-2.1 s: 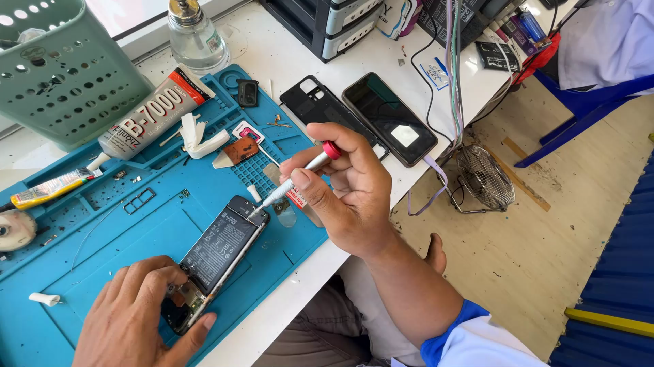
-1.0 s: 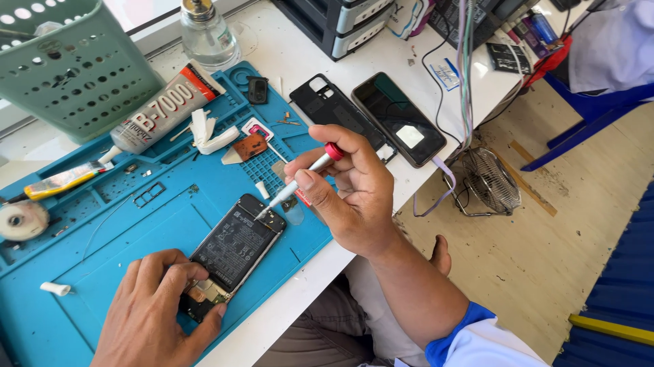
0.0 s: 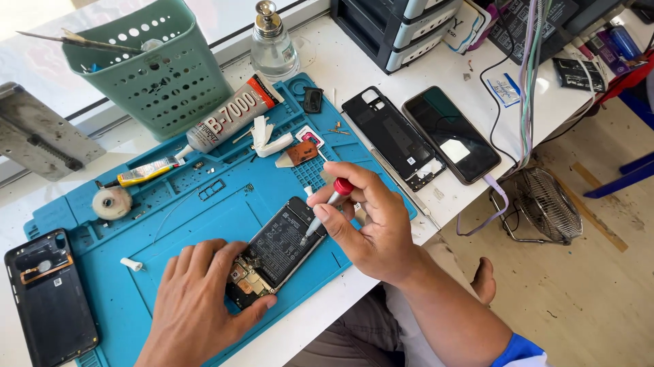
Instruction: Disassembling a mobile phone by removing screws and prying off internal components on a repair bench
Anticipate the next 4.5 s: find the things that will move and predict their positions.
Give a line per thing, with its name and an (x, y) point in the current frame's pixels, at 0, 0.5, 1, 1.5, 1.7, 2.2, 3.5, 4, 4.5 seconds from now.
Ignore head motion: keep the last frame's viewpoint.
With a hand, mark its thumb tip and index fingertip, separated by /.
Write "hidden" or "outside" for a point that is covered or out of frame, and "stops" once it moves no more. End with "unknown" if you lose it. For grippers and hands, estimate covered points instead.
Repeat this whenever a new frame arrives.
silver precision screwdriver with red cap: (327, 209) (328, 209) (286, 250) (265, 258) (265, 254) (264, 248) (324, 187) (318, 190) (316, 191)
opened phone with exposed battery: (274, 251) (279, 260) (278, 268) (272, 276) (270, 271) (268, 273) (280, 261) stops
left hand: (273, 299)/(244, 243) (272, 307)/(248, 248) (270, 289)/(254, 249) (251, 278)/(246, 271) (257, 278)/(248, 271) (251, 279)/(242, 274) (287, 308)/(257, 245) (285, 306)/(258, 248) (284, 304)/(259, 248)
right hand: (321, 212)/(326, 169) (323, 209)/(328, 168) (287, 255)/(283, 217) (275, 263)/(266, 227) (273, 265)/(268, 218) (267, 267)/(270, 204) (317, 195)/(334, 142) (310, 197)/(322, 156) (303, 198)/(312, 164)

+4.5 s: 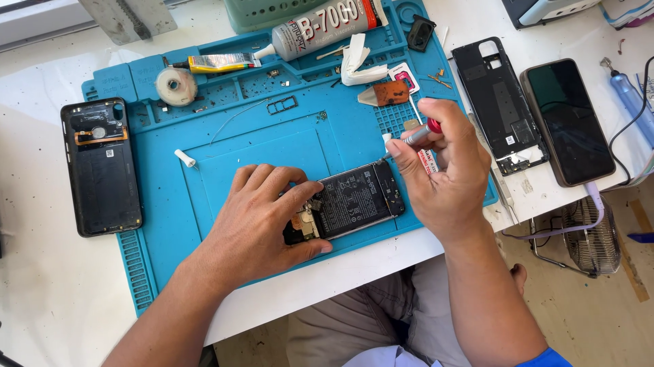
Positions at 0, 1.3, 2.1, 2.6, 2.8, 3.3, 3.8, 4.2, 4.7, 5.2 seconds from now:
opened phone with exposed battery: (341, 203) (342, 205) (343, 205) (338, 208) (337, 210) (338, 211) (340, 210) (338, 210) (341, 210) (336, 219)
left hand: (333, 249)/(321, 184) (332, 248)/(321, 186) (330, 250)/(321, 186) (319, 254)/(321, 184) (318, 255)/(321, 184) (320, 255)/(323, 179) (325, 254)/(324, 181) (324, 254)/(324, 185) (324, 236)/(320, 188) (243, 163)/(263, 153)
right hand: (394, 144)/(423, 106) (422, 141)/(443, 94) (412, 142)/(434, 105) (396, 157)/(435, 98) (401, 151)/(429, 104) (400, 151)/(429, 104) (395, 157)/(432, 100) (398, 155)/(427, 101) (396, 146)/(425, 93) (390, 152)/(424, 103)

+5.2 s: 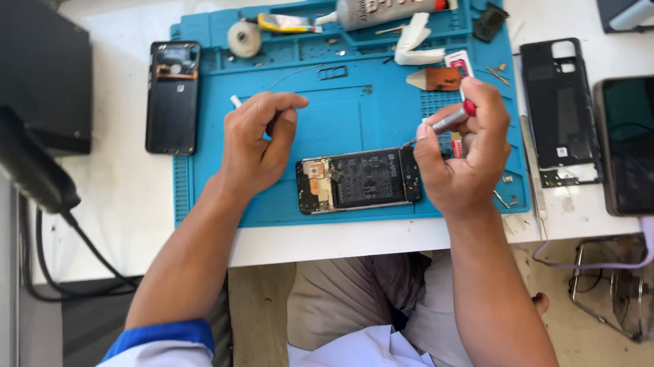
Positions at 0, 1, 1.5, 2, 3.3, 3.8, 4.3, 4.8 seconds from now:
silver precision screwdriver with red cap: (446, 122) (454, 115) (457, 115) (468, 115) (466, 118) (474, 116) (458, 124) (456, 129)
left hand: (286, 108)/(305, 103) (395, 147)/(400, 146) (395, 147)/(401, 145) (404, 144)/(401, 145) (400, 143)/(388, 143) (396, 139)/(391, 135) (312, 61)/(315, 62) (314, 92)/(316, 83)
right hand: (425, 126)/(470, 80) (438, 118)/(485, 76) (444, 120)/(497, 72) (456, 118)/(519, 74) (453, 124)/(510, 70) (457, 123)/(509, 72) (447, 128)/(496, 75) (445, 132)/(500, 79)

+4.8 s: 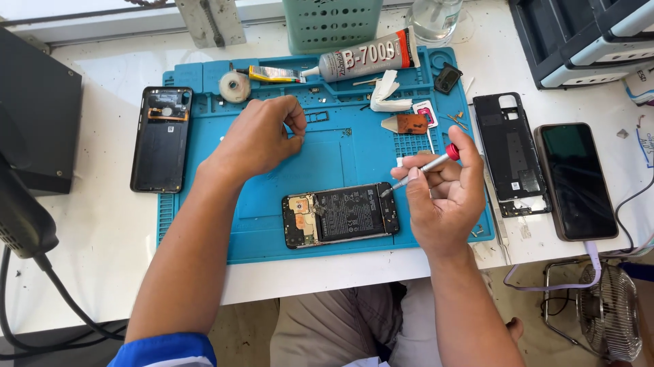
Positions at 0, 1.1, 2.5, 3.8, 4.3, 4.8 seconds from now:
silver precision screwdriver with red cap: (422, 171) (433, 174) (414, 191) (417, 182) stops
left hand: (297, 138)/(298, 130) (366, 198)/(364, 180) stops
right hand: (413, 174)/(454, 131) (428, 171)/(466, 133) (405, 186)/(413, 164) (410, 184)/(415, 155) (417, 187)/(422, 152) (417, 185)/(424, 154)

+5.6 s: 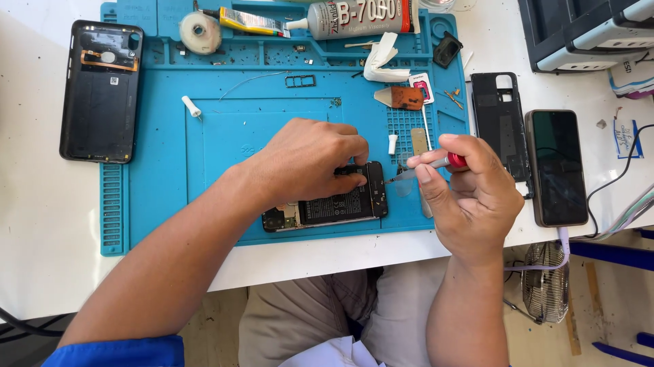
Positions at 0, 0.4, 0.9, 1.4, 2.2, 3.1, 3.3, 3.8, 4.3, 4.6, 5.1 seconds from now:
left hand: (356, 178)/(354, 165) (361, 180)/(354, 166) (362, 181)/(360, 168) (362, 199)/(365, 201) (354, 169)/(366, 159) (357, 170)/(358, 164) (358, 171)/(359, 163) (359, 170)/(370, 165) (372, 187)/(377, 177) (373, 184)/(368, 184) (362, 154)/(356, 157)
right hand: (420, 170)/(441, 139) (416, 169)/(447, 137) (430, 168)/(451, 131) (417, 166)/(447, 135) (416, 168)/(449, 134) (420, 169)/(452, 131) (417, 165)/(452, 131) (424, 170)/(461, 129) (427, 171)/(477, 128) (426, 171)/(481, 128) (426, 173)/(462, 131)

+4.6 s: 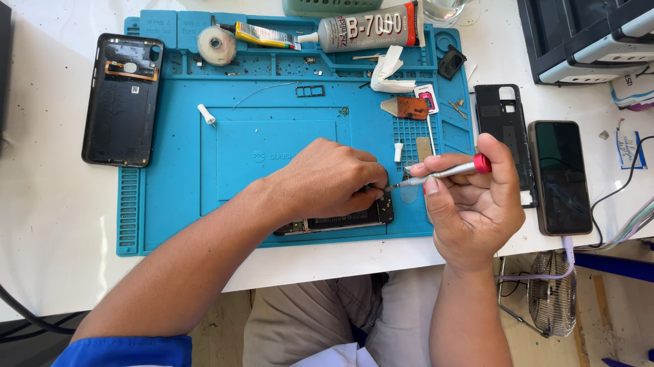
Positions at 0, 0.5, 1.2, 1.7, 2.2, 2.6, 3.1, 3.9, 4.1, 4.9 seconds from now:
silver precision screwdriver with red cap: (443, 174) (438, 178) (429, 188) (426, 184) (427, 182) stops
left hand: (378, 191)/(374, 191) (368, 162)/(362, 165) (364, 167)/(350, 173) (285, 80)/(288, 86) (290, 116)/(292, 113) (288, 103)/(287, 108) (295, 110)/(279, 109) (279, 100)/(271, 97) (275, 104)/(268, 102) (279, 97)/(266, 98)
right hand: (430, 178)/(484, 138) (431, 181)/(465, 140) (422, 191)/(446, 160) (409, 188)/(434, 162) (412, 187)/(437, 155) (412, 186)/(439, 152) (413, 185)/(441, 151) (411, 186)/(442, 146) stops

